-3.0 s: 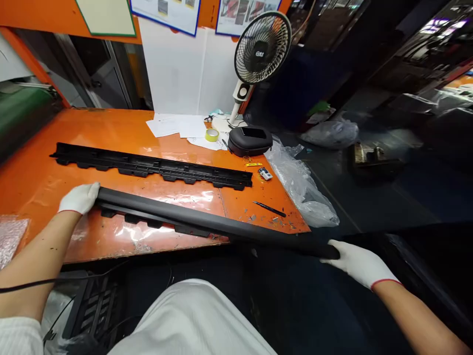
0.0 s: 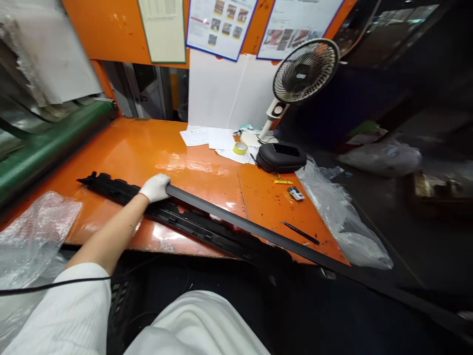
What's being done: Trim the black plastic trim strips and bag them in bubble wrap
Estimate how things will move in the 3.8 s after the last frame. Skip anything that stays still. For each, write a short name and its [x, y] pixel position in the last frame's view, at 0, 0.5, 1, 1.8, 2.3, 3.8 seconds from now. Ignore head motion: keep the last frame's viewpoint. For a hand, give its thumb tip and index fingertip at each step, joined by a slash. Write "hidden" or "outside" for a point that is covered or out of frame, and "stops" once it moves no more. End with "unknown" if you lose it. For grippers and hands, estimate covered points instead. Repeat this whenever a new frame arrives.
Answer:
long black plastic trim strip: [188, 224] [164, 209] [164, 212] [168, 208] [168, 207] [205, 224]
long black plastic trim strip: [273, 238] [211, 179] [207, 173] [207, 173] [207, 173] [209, 192]
small white and black stamp: [295, 193] [295, 193] [293, 191] [256, 205] [252, 212] [279, 194]
left hand: [168, 194]/[166, 190] [199, 230]/[201, 210] [195, 234]/[204, 219] [198, 228]/[204, 224] [198, 227]/[201, 223] [199, 231]/[203, 227]

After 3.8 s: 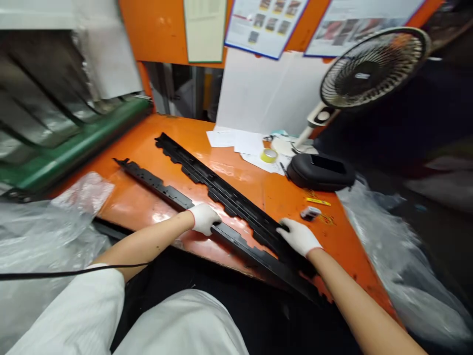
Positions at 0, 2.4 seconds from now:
long black plastic trim strip: [217, 228] [345, 253]
long black plastic trim strip: [225, 195] [331, 250]
pinkish bubble wrap bag: [83, 197] [214, 161]
left hand: [209, 234]/[214, 230] [199, 208]/[200, 200]
right hand: [277, 229]/[274, 228] [317, 313]/[316, 289]

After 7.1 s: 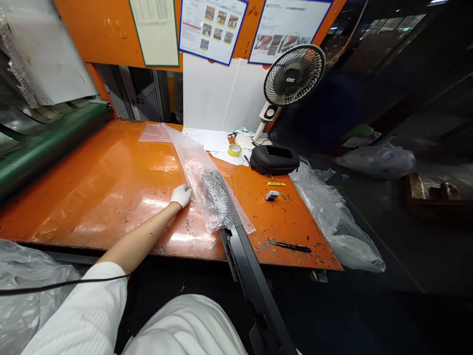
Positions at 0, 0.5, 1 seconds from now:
long black plastic trim strip: hidden [239, 258] [234, 244]
long black plastic trim strip: hidden [229, 264] [225, 250]
left hand: [189, 188]/[189, 188] [199, 221]/[208, 209] [187, 215]/[197, 215]

